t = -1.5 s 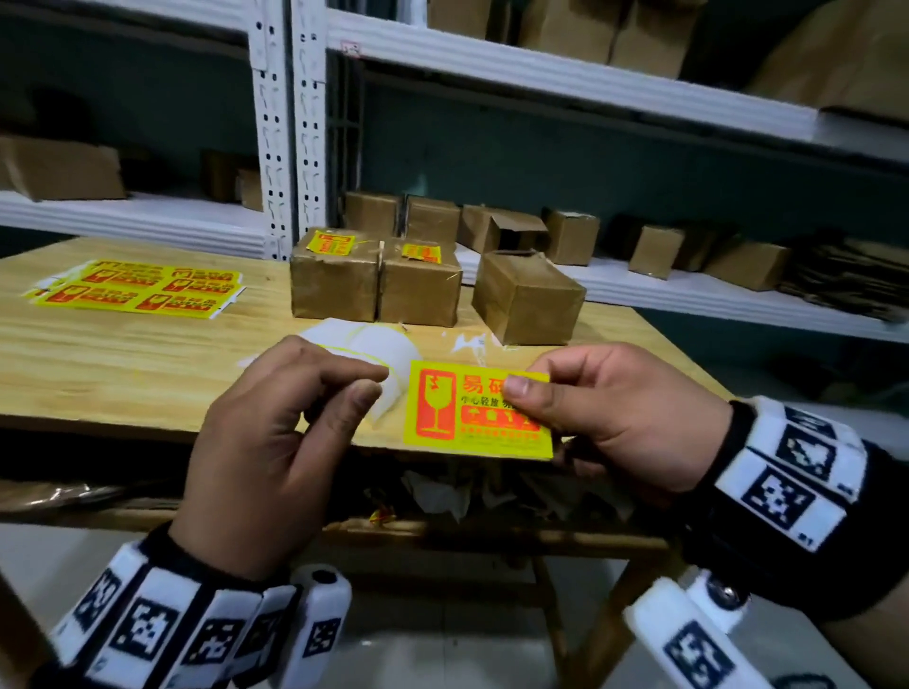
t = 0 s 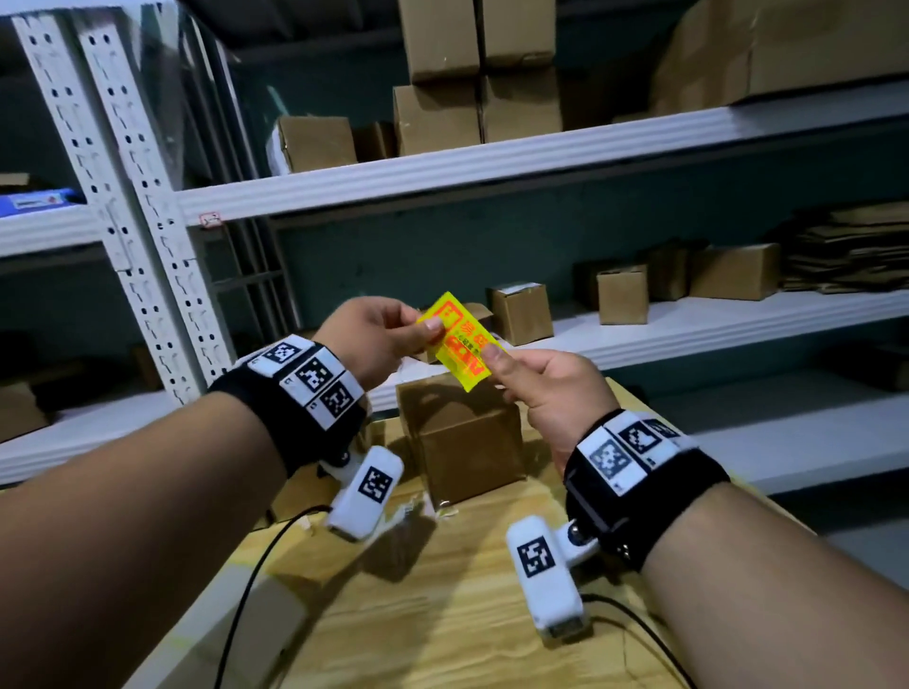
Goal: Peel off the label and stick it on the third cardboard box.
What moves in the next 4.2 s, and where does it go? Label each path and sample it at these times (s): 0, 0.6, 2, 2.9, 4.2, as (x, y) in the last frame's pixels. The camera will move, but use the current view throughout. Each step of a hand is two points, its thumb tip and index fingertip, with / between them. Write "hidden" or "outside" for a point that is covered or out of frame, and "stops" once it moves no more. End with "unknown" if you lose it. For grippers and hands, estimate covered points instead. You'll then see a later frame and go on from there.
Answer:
yellow and red fragile label: (460, 341) (447, 379) (453, 403) (443, 406) (458, 391)
left hand: (442, 321)/(432, 342) (450, 379)/(431, 378) (473, 389)/(415, 401) (377, 333)/(357, 350) (274, 387)/(263, 379)
right hand: (484, 343)/(479, 369) (484, 387)/(495, 366) (470, 408)/(501, 392) (467, 405)/(478, 398) (478, 391)/(493, 363)

